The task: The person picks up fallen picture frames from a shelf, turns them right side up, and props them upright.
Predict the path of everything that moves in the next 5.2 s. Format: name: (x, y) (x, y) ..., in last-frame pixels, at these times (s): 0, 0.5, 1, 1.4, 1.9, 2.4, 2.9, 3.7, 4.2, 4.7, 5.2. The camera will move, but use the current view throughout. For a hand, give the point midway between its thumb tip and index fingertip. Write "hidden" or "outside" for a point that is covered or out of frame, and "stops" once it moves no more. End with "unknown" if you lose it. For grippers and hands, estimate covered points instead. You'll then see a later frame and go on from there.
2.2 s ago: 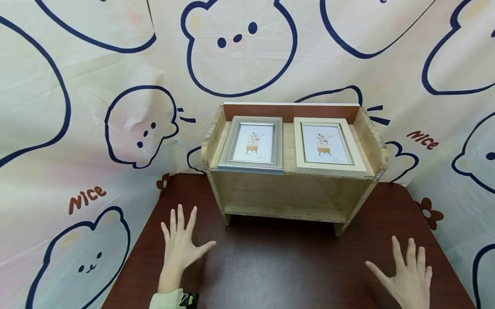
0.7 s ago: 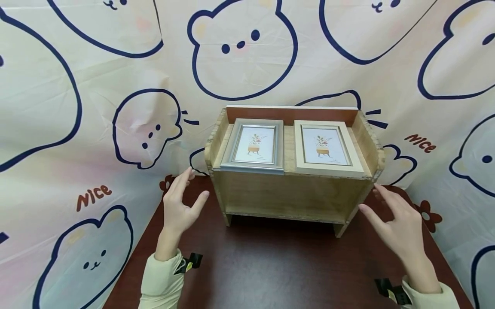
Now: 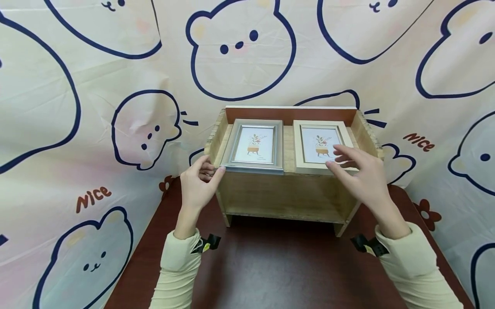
silver-grey picture frame: (254, 145) (254, 145) (254, 145) (254, 145) (254, 144) (254, 144) (253, 141) (253, 136) (256, 132) (256, 125) (257, 121)
left hand: (212, 162) (218, 159) (222, 159) (223, 159) (223, 158) (223, 159) (223, 160) (223, 163) (226, 161) (227, 156) (228, 146)
right hand: (325, 155) (299, 133) (289, 123) (279, 122) (280, 132) (281, 138) (276, 131) (276, 128) (278, 123) (279, 117) (281, 115)

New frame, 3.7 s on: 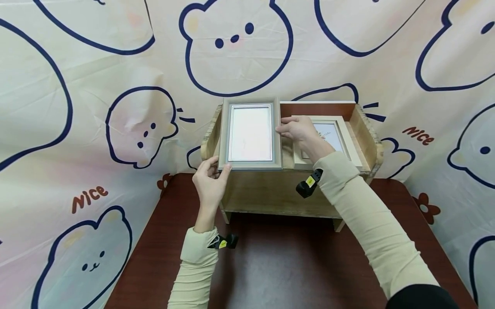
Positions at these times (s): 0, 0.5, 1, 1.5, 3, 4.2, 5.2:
silver-grey picture frame: (251, 133) (253, 129) (253, 122) (254, 117) (254, 114) stops
left hand: (220, 161) (223, 159) (224, 153) (225, 144) (218, 113) (218, 119) (219, 124)
right hand: (273, 125) (276, 119) (276, 113) (278, 111) (279, 108) (279, 98) (279, 87)

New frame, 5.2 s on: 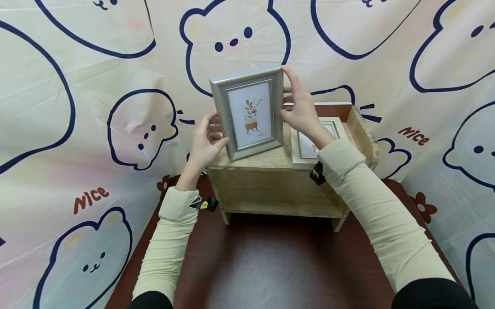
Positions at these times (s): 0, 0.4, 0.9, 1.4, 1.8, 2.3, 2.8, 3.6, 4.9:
left hand: (219, 125) (224, 129) (227, 131) (228, 132) (230, 133) (232, 134) (233, 134) (236, 133) (241, 135)
right hand: (277, 89) (278, 86) (277, 84) (266, 80) (256, 83) (247, 87) (243, 89) (242, 91) (243, 96)

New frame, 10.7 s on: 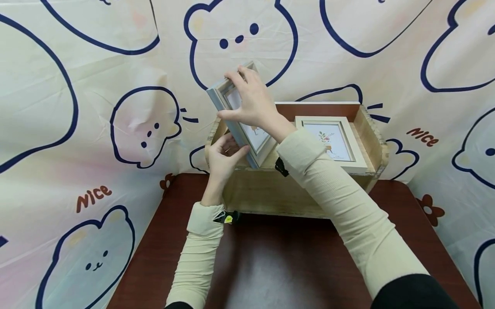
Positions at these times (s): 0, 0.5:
right hand: (216, 94) (228, 87)

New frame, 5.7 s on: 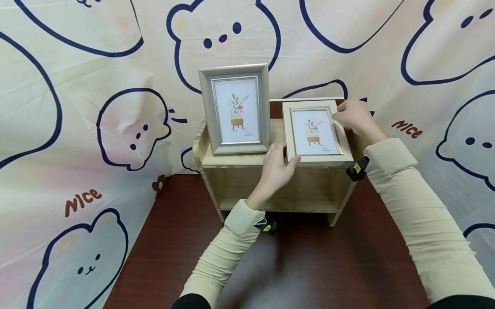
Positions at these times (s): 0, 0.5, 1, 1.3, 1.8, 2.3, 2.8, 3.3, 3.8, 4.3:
cream picture frame: (314, 132) (317, 124) (318, 117) (318, 114) stops
left hand: (289, 151) (290, 150) (287, 146) (285, 143) (285, 141) (284, 142) (286, 145) (288, 147) (289, 147) (289, 135)
right hand: (329, 115) (338, 102) (337, 99) (341, 94) (348, 80) (347, 79) (343, 75) (342, 68) (336, 67) (337, 67)

